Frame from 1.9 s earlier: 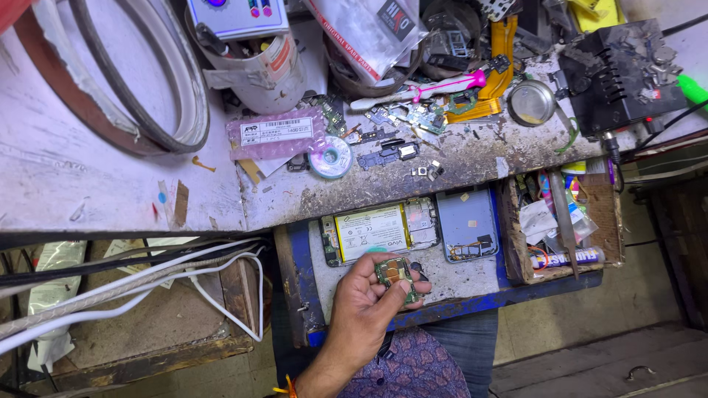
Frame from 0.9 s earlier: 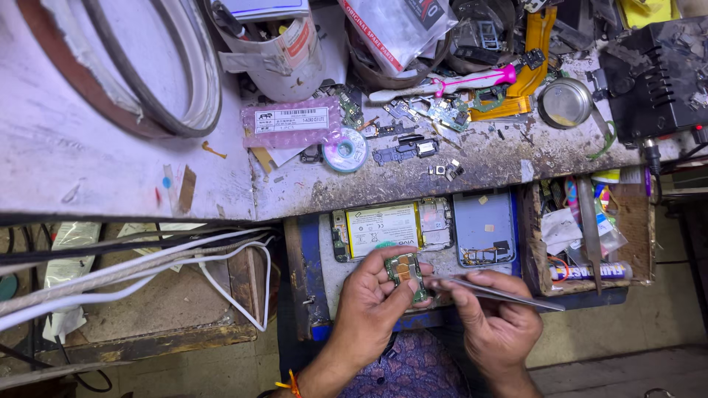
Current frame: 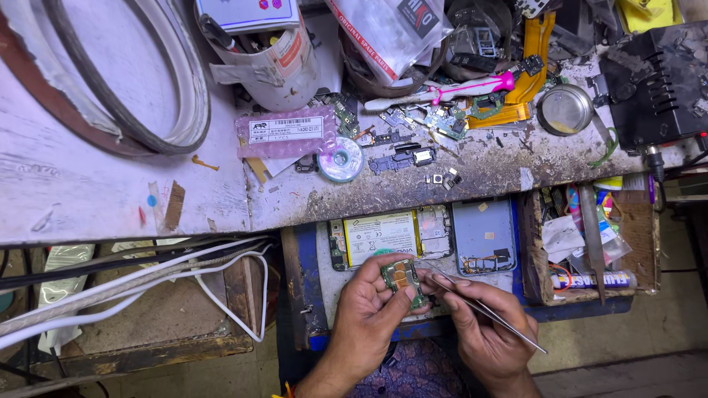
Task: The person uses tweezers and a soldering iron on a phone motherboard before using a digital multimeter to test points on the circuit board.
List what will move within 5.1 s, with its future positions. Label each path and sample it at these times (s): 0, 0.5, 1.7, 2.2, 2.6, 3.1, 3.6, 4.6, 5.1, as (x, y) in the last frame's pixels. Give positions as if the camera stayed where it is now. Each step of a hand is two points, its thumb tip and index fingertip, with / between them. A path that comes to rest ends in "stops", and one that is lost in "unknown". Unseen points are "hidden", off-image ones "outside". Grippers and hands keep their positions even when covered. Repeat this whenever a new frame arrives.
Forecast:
metal tweezers: (487, 313) (481, 318) (479, 322) (480, 323) (481, 322) (480, 323) (583, 323) (567, 217) (567, 217)
right hand: (452, 299)/(466, 288) (446, 300)/(461, 289) (442, 300)/(457, 293) (443, 301)/(458, 292) (441, 300)/(457, 291) (443, 303)/(458, 294) (533, 315)/(569, 309) outside outside

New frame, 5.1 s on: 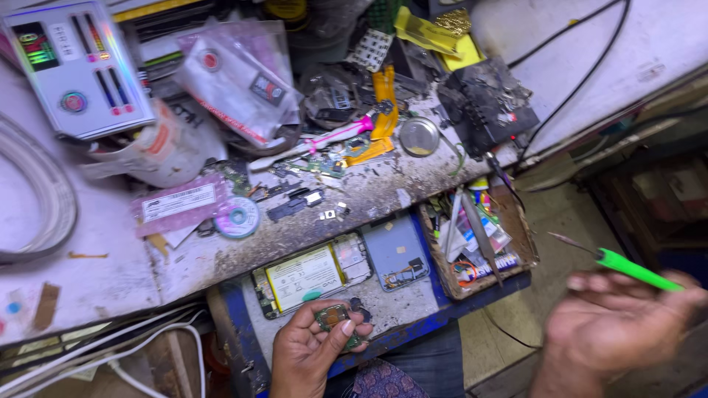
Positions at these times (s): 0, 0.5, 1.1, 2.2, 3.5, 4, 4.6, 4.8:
green-handled soldering iron: (625, 265) (574, 262) (517, 176) (501, 197) (508, 197) (469, 309) (434, 350) (433, 346)
right hand: (694, 321)/(650, 289) (642, 287)/(603, 285) (503, 179)/(508, 161) (477, 182)/(482, 173) (486, 183)/(487, 172) (448, 308)/(452, 286) (409, 342)/(415, 328) (405, 337)/(410, 324)

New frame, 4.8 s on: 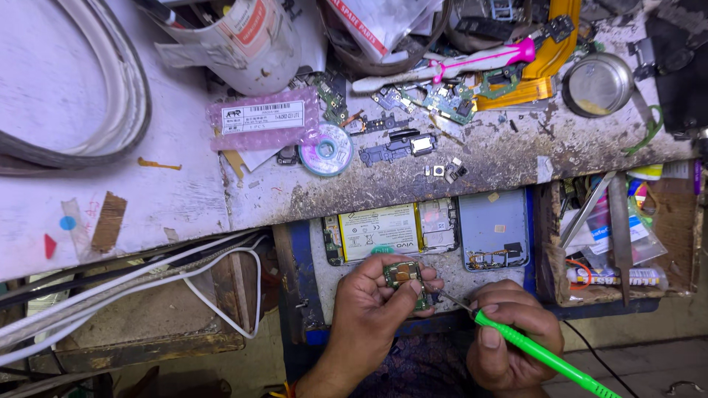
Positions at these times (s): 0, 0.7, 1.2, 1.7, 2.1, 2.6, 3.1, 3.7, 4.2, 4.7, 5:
green phone motherboard: (406, 284) (407, 282) (408, 281) (408, 282) (408, 283) (408, 283) (408, 284) (392, 297) (360, 329) (406, 295) (399, 292)
green-handled soldering iron: (527, 346) (526, 347) (523, 338) (517, 334) (514, 334) (514, 334) (514, 335) (545, 376) outside outside hidden
left hand: (417, 282)/(419, 268) (416, 284)/(419, 265) (416, 289)/(419, 258) (416, 290)/(419, 258) (416, 290)/(419, 259) (416, 291)/(419, 260) (417, 290)/(419, 259) (409, 305)/(403, 277) (391, 337)/(376, 299) (409, 298)/(417, 264) (399, 294)/(410, 262)
right hand: (492, 323)/(501, 310) (498, 330)/(505, 315) (496, 323)/(503, 309) (489, 316)/(497, 303) (487, 314)/(495, 304) (489, 316)/(495, 305) (488, 316)/(494, 303) (532, 312)/(533, 297) (513, 305)/(524, 290) (674, 322)/(695, 326) outside

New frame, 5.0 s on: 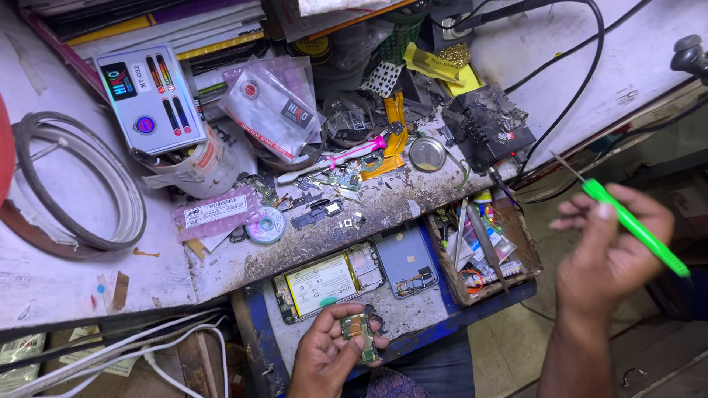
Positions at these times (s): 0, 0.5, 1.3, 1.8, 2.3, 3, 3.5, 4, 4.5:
metal tweezers: (460, 233) (460, 233) (460, 233) (460, 233) (460, 233) (460, 233) (464, 226) (543, 267) (425, 333)
green-handled soldering iron: (623, 217) (563, 149) (573, 142) stops
left hand: (359, 338)/(361, 308) (361, 338)/(362, 310) (356, 345)/(357, 318) (331, 321)/(304, 269) (333, 317)/(314, 281) (353, 325)/(351, 314) (355, 326)/(354, 314) (360, 326)/(360, 307) (359, 323)/(364, 307)
right hand: (607, 207)/(616, 198) (587, 144)/(545, 180) (388, 360)/(390, 334) (376, 347)/(380, 338) (380, 338)/(384, 334) (477, 296)/(474, 280) (458, 250)/(473, 220) (492, 262)/(505, 251) (394, 326)/(403, 315)

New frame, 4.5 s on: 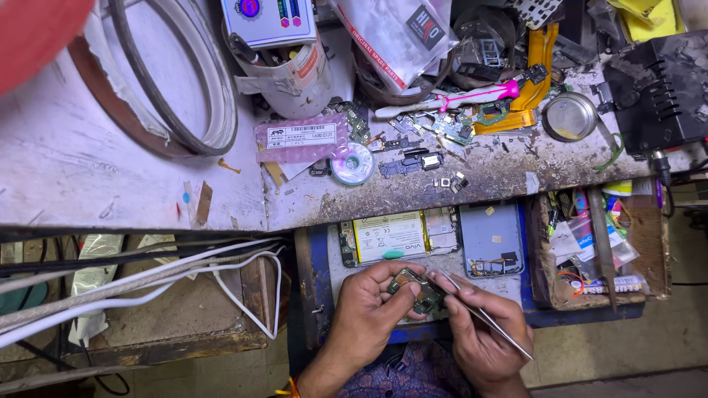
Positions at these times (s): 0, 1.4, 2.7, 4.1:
green phone motherboard: (414, 291) (414, 295) (384, 295) (408, 296)
metal tweezers: (485, 317) (474, 343) hidden hidden
blue digital multimeter: hidden hidden outside (642, 236)
left hand: (415, 288)/(424, 273) (416, 290)/(421, 278) (367, 295)/(367, 243) (378, 299)/(379, 267)
right hand: (453, 302)/(468, 294) (443, 311)/(450, 303) outside (618, 309)/(646, 295)

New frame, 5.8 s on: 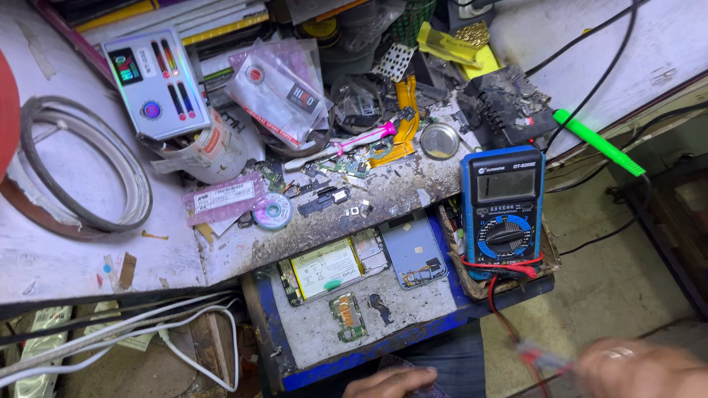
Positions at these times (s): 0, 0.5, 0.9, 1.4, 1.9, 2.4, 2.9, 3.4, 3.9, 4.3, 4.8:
grey test probe with red lead: (544, 358) (476, 365) (404, 373) (280, 386) (315, 341) stops
grey test probe with black lead: hidden hidden hidden (474, 309) (436, 318) (422, 327) (425, 329) (423, 330) (420, 332) (420, 333) (428, 326)
left hand: (425, 396)/(428, 378) (406, 385)/(407, 370) (387, 390)/(384, 370) (307, 355)/(302, 342) (336, 329)/(329, 316) stops
right hand: (624, 322)/(620, 322) (408, 382)/(403, 371) (415, 397)/(396, 368) (474, 325)/(463, 294) (408, 320)/(410, 310) (388, 319)/(387, 313) (391, 318)/(392, 312) stops

